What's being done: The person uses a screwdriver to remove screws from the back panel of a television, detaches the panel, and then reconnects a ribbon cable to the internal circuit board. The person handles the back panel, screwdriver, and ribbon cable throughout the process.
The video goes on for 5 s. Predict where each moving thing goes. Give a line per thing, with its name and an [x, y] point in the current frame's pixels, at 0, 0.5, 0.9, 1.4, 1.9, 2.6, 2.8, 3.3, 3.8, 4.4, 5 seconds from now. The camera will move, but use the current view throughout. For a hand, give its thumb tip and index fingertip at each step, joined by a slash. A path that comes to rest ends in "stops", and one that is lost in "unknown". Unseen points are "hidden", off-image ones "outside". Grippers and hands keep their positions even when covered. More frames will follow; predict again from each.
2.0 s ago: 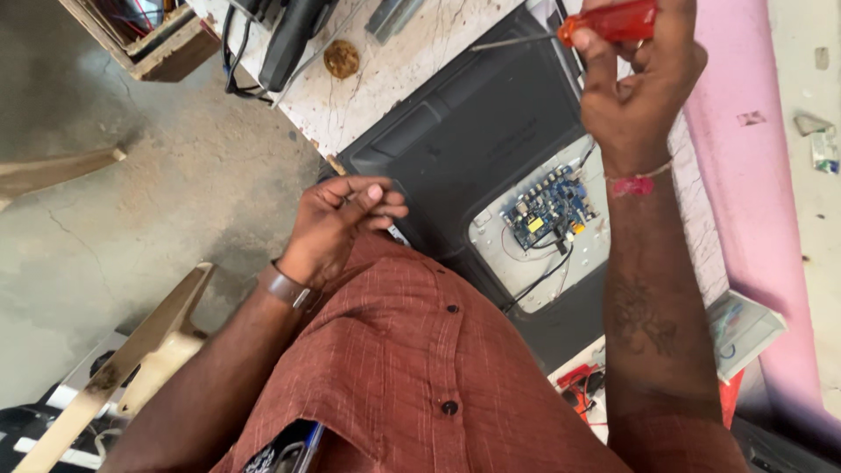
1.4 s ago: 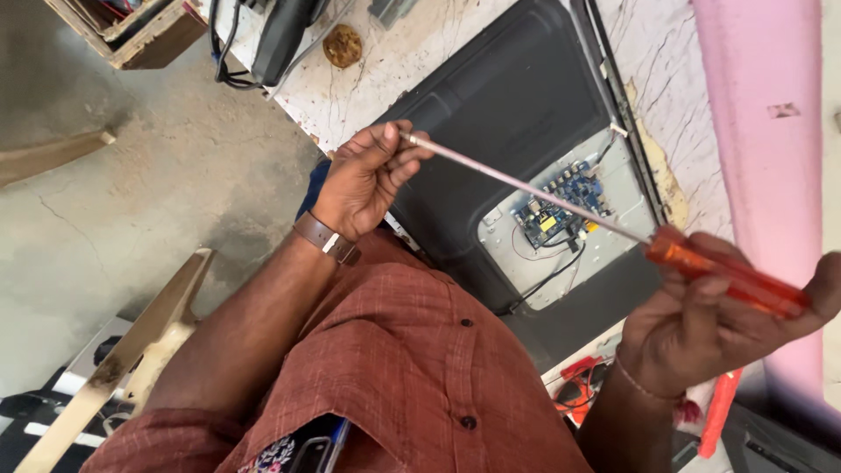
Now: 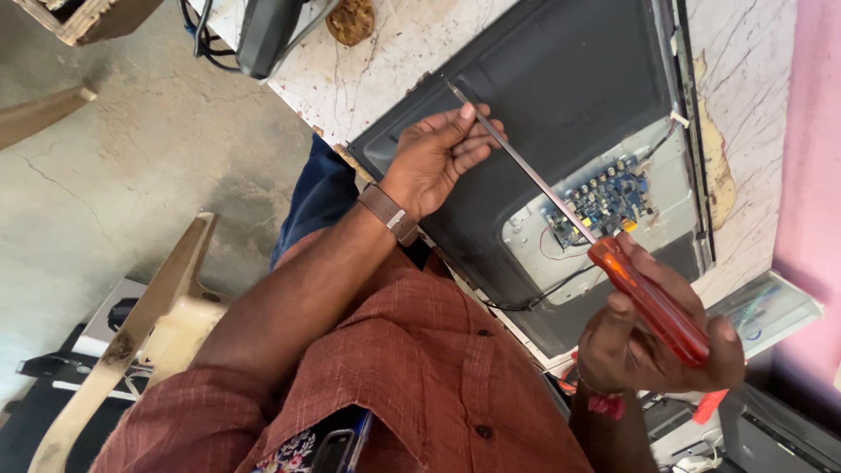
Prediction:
long screwdriver with red-orange handle: [601, 250] [583, 219] [568, 192] [549, 170] [535, 125] [517, 112] [552, 102] [549, 117] [568, 153] [530, 194] [536, 191]
left hand: [464, 106]/[485, 111] [464, 104]/[488, 113] [456, 102]/[481, 115] [370, 175]/[399, 168] [291, 199]/[308, 208] [317, 205]/[343, 204] [322, 207]/[339, 204] [340, 199]/[341, 204] [354, 184]/[353, 189] [358, 183]/[357, 185] [353, 179]/[360, 173]
right hand: [624, 288]/[722, 318] [611, 265]/[710, 281] [576, 232]/[729, 254] [561, 197]/[645, 167] [535, 149]/[633, 82] [513, 123]/[579, 45] [539, 108]/[650, 49] [554, 146]/[646, 77] [576, 186]/[692, 135] [549, 241]/[633, 243] [508, 238]/[566, 215]

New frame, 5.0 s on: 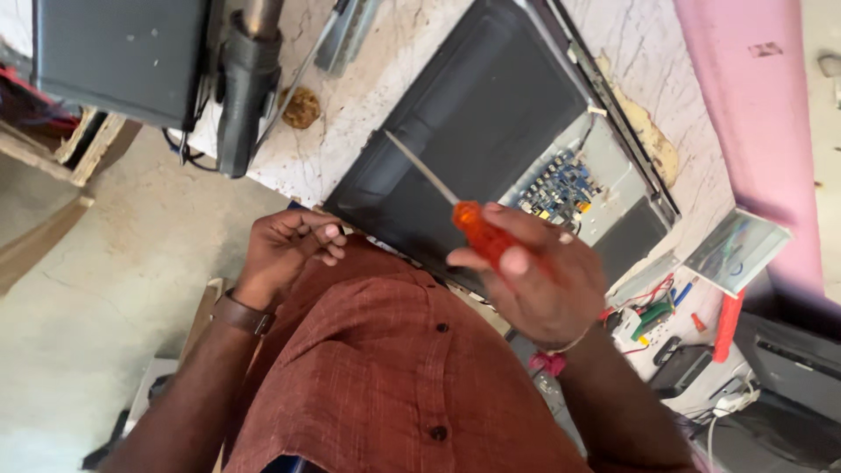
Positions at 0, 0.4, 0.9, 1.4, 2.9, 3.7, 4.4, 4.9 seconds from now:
long screwdriver with red-orange handle: [465, 214] [471, 219] [518, 229] [583, 271] [636, 343] [622, 374] [621, 395] [619, 407]
left hand: [330, 230]/[335, 223] [333, 224]/[341, 215] [355, 216]/[362, 207] [365, 198]/[363, 184] [434, 198]/[427, 209] [565, 249]/[566, 252] [604, 274]/[607, 280] [602, 279]/[598, 285]
right hand: [460, 254]/[484, 232] [446, 264]/[487, 239] [480, 258]/[518, 248] [546, 273]/[609, 298] [622, 351]/[654, 348] [634, 397]/[643, 401] [641, 420]/[639, 429] [634, 431]/[647, 456]

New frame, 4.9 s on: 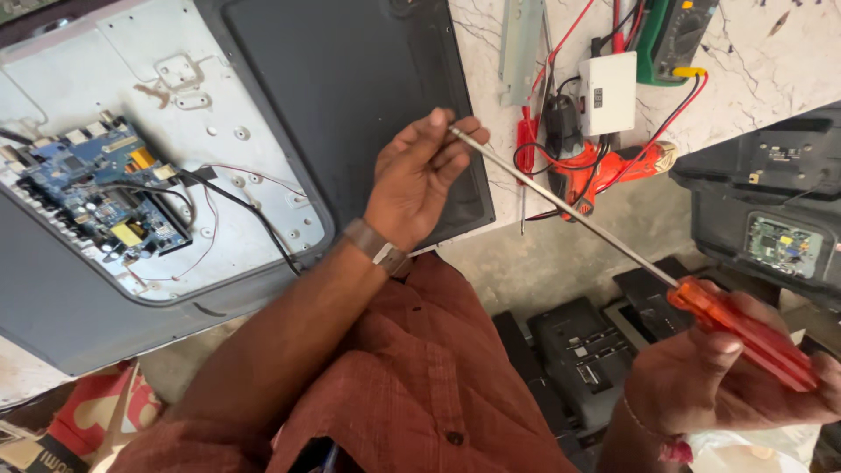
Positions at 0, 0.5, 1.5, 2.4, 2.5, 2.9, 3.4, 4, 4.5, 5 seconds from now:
long screwdriver with red-orange handle: [678, 289] [694, 257] [635, 168] [612, 73] [617, 66] [607, 68] [590, 82] [543, 83] [486, 79] [476, 43]
left hand: [432, 118]/[451, 124] [468, 91]/[488, 92] [490, 63]/[517, 63] [475, 94]/[505, 91] [465, 119]/[490, 104] [407, 163]/[431, 163] [346, 195]/[391, 191] [276, 301]/[297, 281] [217, 316]/[242, 296] [171, 317]/[198, 299]
right hand: [733, 331]/[828, 367] [745, 292]/outside [673, 205]/[761, 221] [653, 123]/[746, 76] [650, 114]/[750, 58] [640, 88]/[775, 2] [599, 102]/outside [558, 85]/outside [500, 66]/outside [486, 39]/outside

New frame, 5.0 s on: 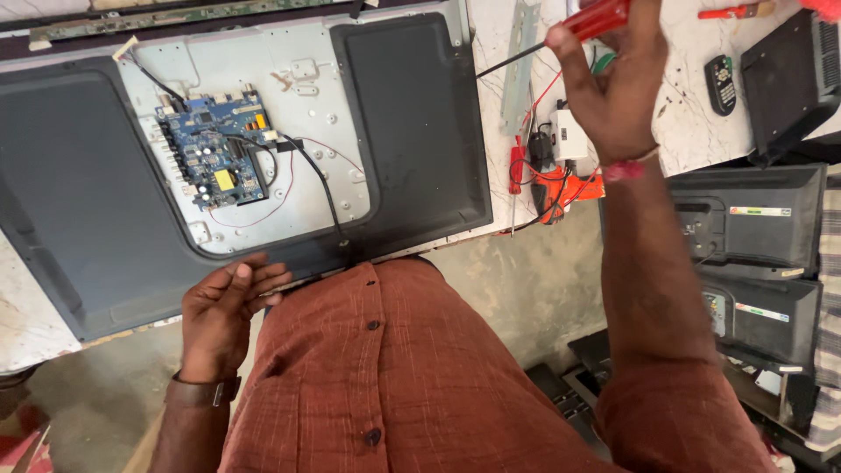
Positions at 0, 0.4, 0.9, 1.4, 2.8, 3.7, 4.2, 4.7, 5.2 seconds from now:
left hand: [243, 267]/[263, 258] [233, 268]/[252, 260] [230, 269]/[249, 260] [231, 269]/[250, 259] [228, 281]/[248, 268] [229, 278]/[248, 267] stops
right hand: [563, 37]/outside [567, 36]/outside [573, 30]/outside [572, 38]/[590, 7] [597, 51]/outside [592, 31]/outside [584, 19]/[608, 4] [579, 14]/[597, 8] [584, 22]/[602, 14]

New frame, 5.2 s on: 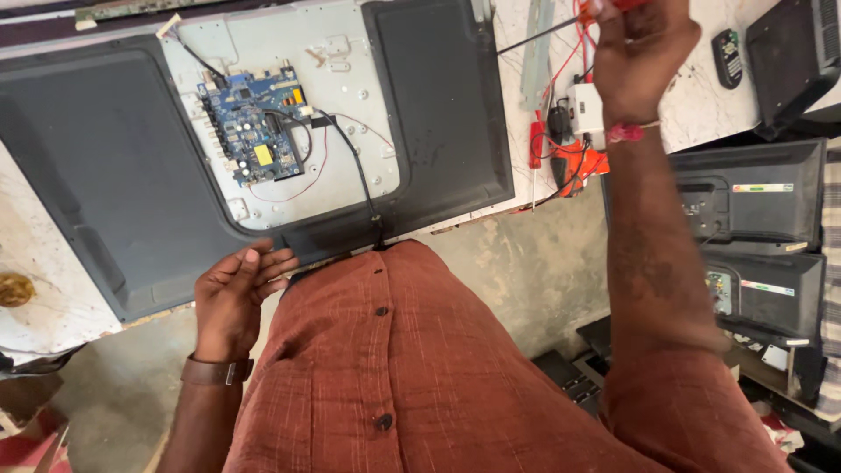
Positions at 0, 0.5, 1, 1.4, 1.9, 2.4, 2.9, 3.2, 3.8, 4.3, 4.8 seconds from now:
long screwdriver with red-orange handle: [585, 14] [641, 38] [559, 114] [535, 140] stops
grey metal bracket with port cutouts: [536, 50] [536, 50] [536, 50] [538, 35] [523, 79] [262, 187] [210, 174] [230, 150] [249, 121] [257, 118] [250, 125]
left hand: [252, 254]/[270, 245] [248, 257]/[263, 247] [291, 272]/[302, 260] [328, 292]/[335, 274] [325, 296]/[333, 288] [261, 231]/[269, 224] [187, 173]/[198, 204] [205, 162]/[211, 199] [199, 141]/[211, 169] [193, 141]/[228, 153] [175, 122]/[200, 155]
right hand: [603, 2]/outside [660, 51]/[712, 34] [545, 153]/[545, 142] [529, 67]/[545, 67] [537, 93]/[539, 99] [313, 195]/[321, 194] [285, 171]/[284, 170] [300, 135]/[299, 133] [331, 139]/[324, 91] [337, 129]/[328, 86] [334, 165]/[316, 110]

